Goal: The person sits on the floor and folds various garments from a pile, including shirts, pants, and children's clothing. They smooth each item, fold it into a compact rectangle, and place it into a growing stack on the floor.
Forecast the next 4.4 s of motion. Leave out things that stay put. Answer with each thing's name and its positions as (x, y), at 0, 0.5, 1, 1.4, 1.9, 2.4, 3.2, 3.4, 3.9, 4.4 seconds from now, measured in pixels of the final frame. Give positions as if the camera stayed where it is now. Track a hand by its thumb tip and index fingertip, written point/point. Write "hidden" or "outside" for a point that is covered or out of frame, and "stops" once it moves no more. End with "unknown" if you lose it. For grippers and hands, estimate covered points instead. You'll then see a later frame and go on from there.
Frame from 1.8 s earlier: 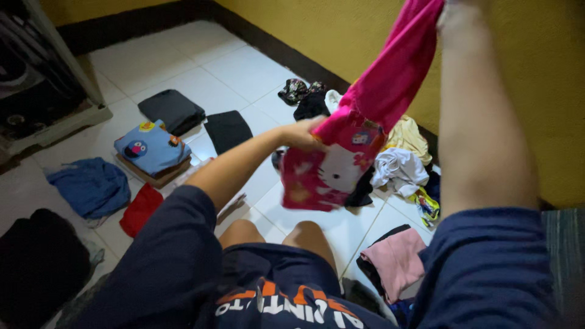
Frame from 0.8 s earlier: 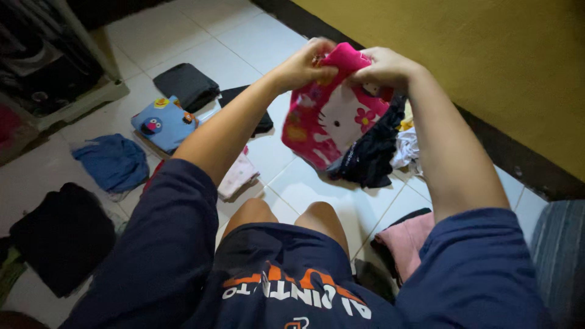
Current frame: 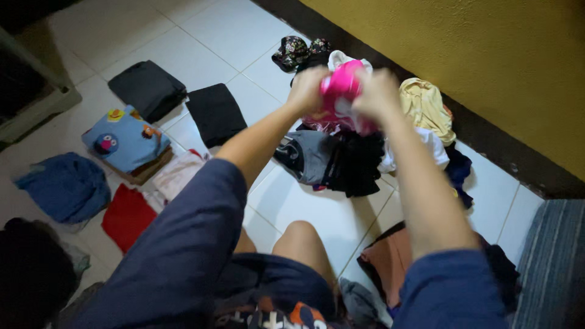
pink Hello Kitty shirt: (342, 96) (324, 138) (337, 117) (325, 106) (251, 123) (209, 149) (199, 163) (183, 159) (192, 169) (197, 172)
left hand: (331, 105)/(332, 76) (314, 162)/(313, 156) (324, 109)/(328, 118) (316, 109)/(317, 111) (221, 122)/(223, 118) (223, 171)/(226, 161) (205, 189)/(195, 174) (200, 187)/(192, 162) (208, 193)/(203, 174) (206, 191)/(208, 173)
right hand: (350, 106)/(353, 86) (327, 146)/(329, 132) (343, 124)/(341, 127) (327, 113)/(322, 112) (264, 133)/(258, 133) (227, 116)/(205, 131) (224, 169)/(225, 160) (210, 170)/(209, 160) (216, 186)/(216, 181) (224, 189)/(229, 186)

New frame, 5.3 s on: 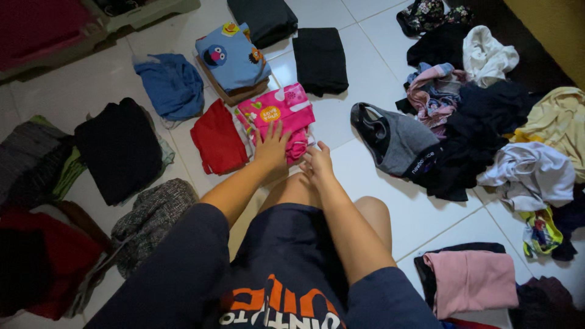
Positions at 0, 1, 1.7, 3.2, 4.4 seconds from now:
pink Hello Kitty shirt: (279, 119) (280, 113) (277, 105) outside outside
left hand: (288, 157)/(289, 130) (294, 159)/(304, 135) (281, 117)/(276, 99) (508, 291)/(553, 302) (470, 243)/(499, 242)
right hand: (309, 150)/(319, 143) (318, 146)/(327, 140) (317, 137)/(314, 140) (574, 309)/outside (547, 328)/outside

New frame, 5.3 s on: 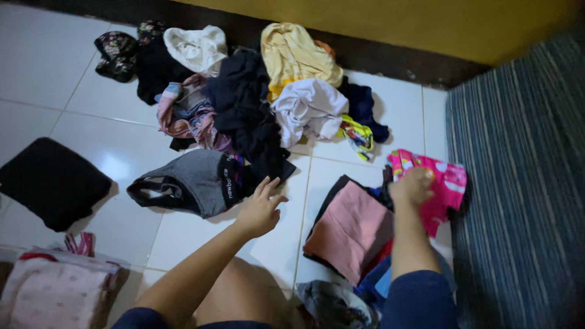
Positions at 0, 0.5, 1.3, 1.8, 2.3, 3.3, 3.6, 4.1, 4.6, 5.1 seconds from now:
pink Hello Kitty shirt: (430, 186) (441, 197) stops
white garment: (309, 110) (314, 111) (245, 100) (158, 139) (173, 148) (152, 167) (132, 139) (144, 145) (108, 150) (38, 223)
left hand: (277, 213)/(286, 200) (227, 212)/(231, 199) (220, 146)/(179, 97) (56, 197)/(43, 169) outside outside outside outside outside outside
right hand: (395, 182)/(413, 168) (287, 115)/(288, 115) (230, 31)/(216, 14) (195, 48)/outside (239, 78)/(237, 50) (243, 108)/(236, 111) (223, 86)/(215, 78) (231, 42)/(226, 48) (183, 60)/(186, 56) outside

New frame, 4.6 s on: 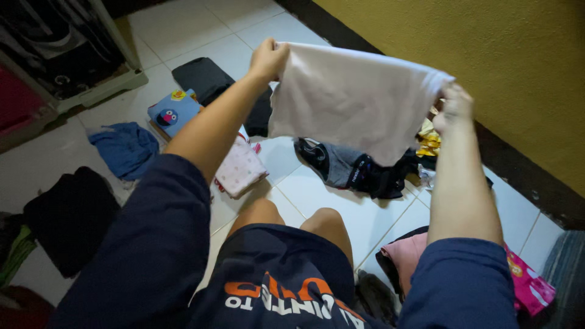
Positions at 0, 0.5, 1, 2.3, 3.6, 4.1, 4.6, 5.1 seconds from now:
white garment: (352, 101) (311, 110) (216, 138) outside hidden hidden hidden hidden
black long-sleeved shirt: (388, 174) (388, 174) (388, 174) (388, 174) (388, 174) (388, 174) (388, 174) (394, 124)
left hand: (290, 48)/(288, 55) (323, 65)/(315, 44) (219, 112)/(218, 98) outside (252, 172)/(263, 145) (309, 203)/(319, 186) (291, 191)/(298, 182) (318, 177)/(325, 170)
right hand: (443, 78)/(439, 78) (324, 72)/(322, 64) (214, 110)/(221, 95) outside (287, 168)/(288, 151) (374, 153)/(388, 143) (364, 170)/(369, 172) (369, 152)/(375, 150)

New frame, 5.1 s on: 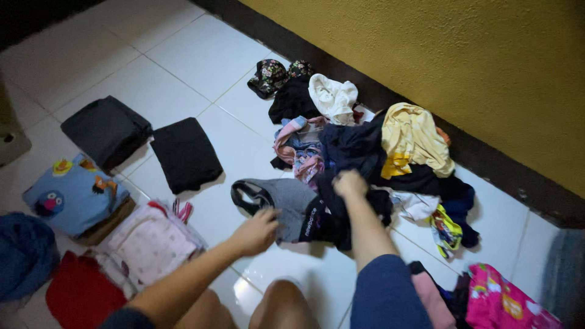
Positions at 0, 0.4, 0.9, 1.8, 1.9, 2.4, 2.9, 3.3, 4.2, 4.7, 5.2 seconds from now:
black long-sleeved shirt: (349, 169) (367, 137) (360, 118) (290, 127) (282, 129) (314, 150) (255, 197) (254, 209) (304, 202) (289, 194) (283, 198)
left hand: (273, 238)/(279, 226) (317, 200)/(318, 161) (318, 38)/outside (271, 313)/(317, 302) (268, 312)/(301, 277) (253, 104)/(242, 90) (240, 52)/(262, 55) (281, 169)/(263, 75) (173, 75)/(180, 54) (222, 60)/(242, 67) (224, 105)/(225, 90)
right hand: (334, 180)/(341, 176) (417, 99)/(420, 85) (435, 111)/(439, 90) (346, 20)/(324, 29) (339, 16)/(320, 26) (397, 32)/(400, 38) (306, 92)/(309, 52) (307, 30)/(303, 22) (441, 120)/(428, 87) (395, 66)/(374, 72) (379, 93)/(371, 80)

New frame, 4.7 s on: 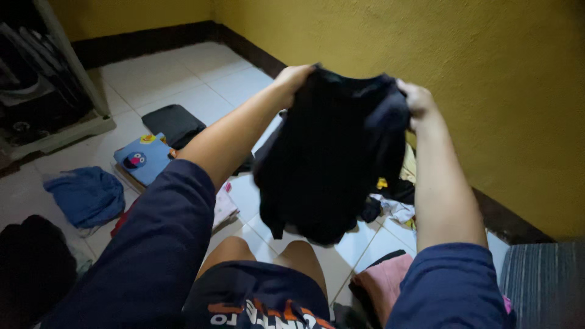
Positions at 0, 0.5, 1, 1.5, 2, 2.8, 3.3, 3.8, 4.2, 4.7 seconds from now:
black long-sleeved shirt: (329, 151) (321, 159) (309, 186) (302, 201) (303, 208) (305, 191) (306, 162) (317, 139) (323, 104) (359, 40)
left hand: (315, 68)/(320, 75) (303, 94)/(303, 87) (289, 164)/(301, 141) (281, 204)/(287, 169) (280, 198)/(289, 172) (328, 140)/(330, 138) (332, 105)/(337, 97) (327, 96)/(321, 89) (304, 103)/(303, 97) (304, 25)/(301, 15)
right hand: (395, 80)/(384, 84) (385, 99)/(381, 94) (345, 164)/(339, 154) (330, 206)/(332, 180) (327, 199)/(327, 181) (330, 137)/(330, 139) (331, 114)/(339, 95) (331, 69)/(337, 70) (332, 44)/(333, 47) outside

